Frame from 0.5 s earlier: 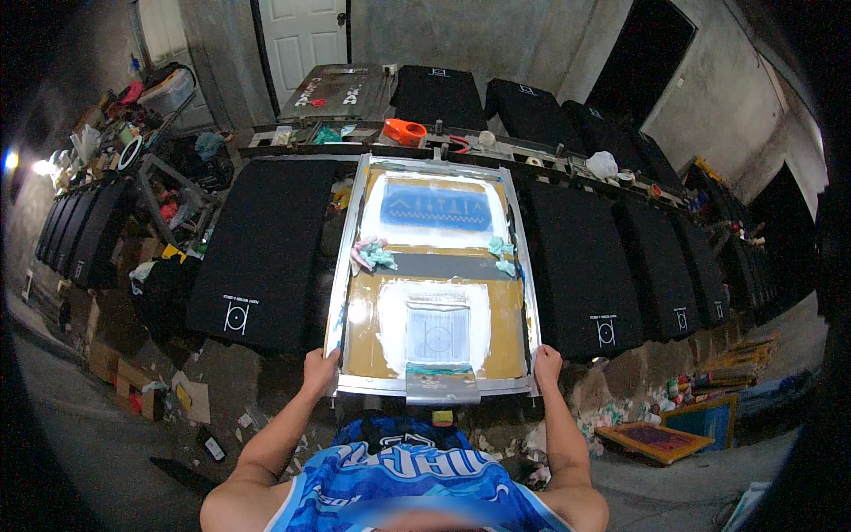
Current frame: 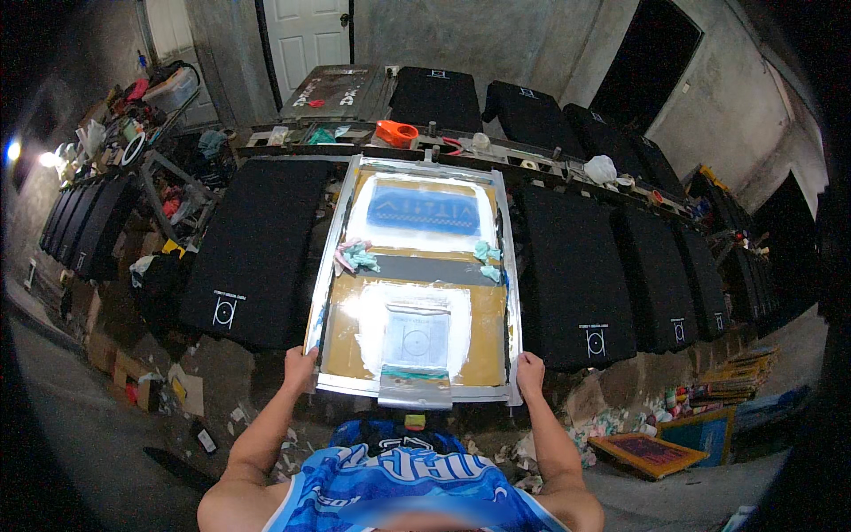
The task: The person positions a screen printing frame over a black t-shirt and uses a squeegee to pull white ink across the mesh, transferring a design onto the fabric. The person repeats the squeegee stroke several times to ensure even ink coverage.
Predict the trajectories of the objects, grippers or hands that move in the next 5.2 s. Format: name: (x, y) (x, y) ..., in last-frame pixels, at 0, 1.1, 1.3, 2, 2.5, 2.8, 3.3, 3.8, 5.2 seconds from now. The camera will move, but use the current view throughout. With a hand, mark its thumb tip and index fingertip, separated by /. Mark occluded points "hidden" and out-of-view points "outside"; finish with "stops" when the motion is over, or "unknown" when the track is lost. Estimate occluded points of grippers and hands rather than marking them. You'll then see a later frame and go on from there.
metal-handled squeegee: (415, 388) (412, 387) (417, 383) (421, 306) (420, 331) (420, 340) (408, 300) (421, 351) (421, 369)
left hand: (316, 351)/(313, 355) (366, 400)/(376, 379) (384, 399)/(396, 381) (395, 306)/(398, 299) (392, 334)/(395, 326) (393, 344)/(395, 337) (381, 300)/(386, 293) (392, 359)/(394, 348) (393, 371)/(396, 363)
right hand: (521, 356)/(520, 355) (447, 406)/(439, 384) (449, 402)/(439, 380) (448, 312)/(444, 305) (451, 339)/(446, 332) (449, 347)/(443, 336) (436, 307)/(433, 299) (450, 354)/(444, 345) (453, 376)/(446, 365)

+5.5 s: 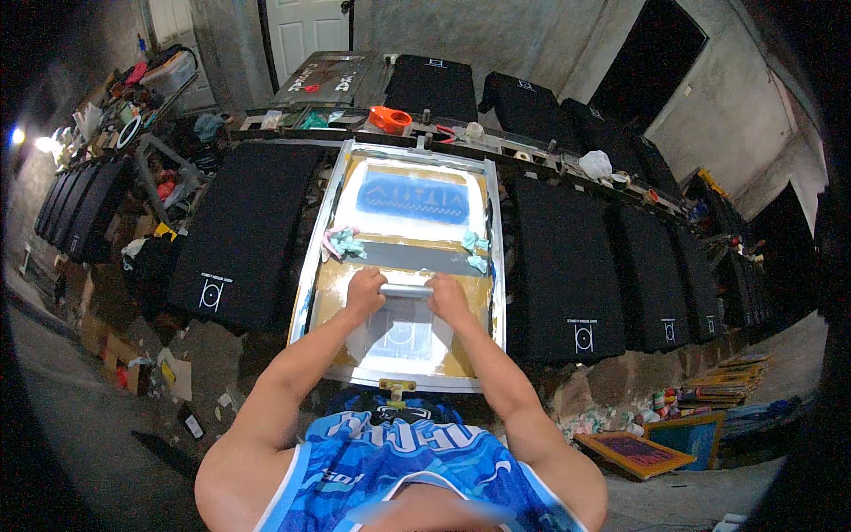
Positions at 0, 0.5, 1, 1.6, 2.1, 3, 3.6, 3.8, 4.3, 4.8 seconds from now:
aluminum screen printing frame: (404, 259) (404, 259) (404, 259) (404, 259) (411, 264) (409, 259) (421, 247) (443, 235) (558, 279) (564, 280)
metal-handled squeegee: (406, 291) (406, 327) (406, 331) (400, 378) stops
left hand: (380, 292)/(383, 285) (377, 331)/(381, 323) (376, 334)/(382, 326) (365, 389)/(379, 377) (292, 334)/(288, 333) (293, 323)/(296, 341) (295, 318)/(300, 331) (313, 307)/(318, 320) (470, 354)/(469, 367) (477, 356)/(477, 368)
right hand: (434, 298)/(427, 287) (440, 338)/(433, 325) (440, 342)/(436, 331) (434, 398)/(425, 377) (502, 360)/(513, 345) (508, 349)/(509, 344) (523, 348)/(522, 340) (540, 337)/(539, 327) (617, 352)/(614, 345) (623, 352)/(618, 349)

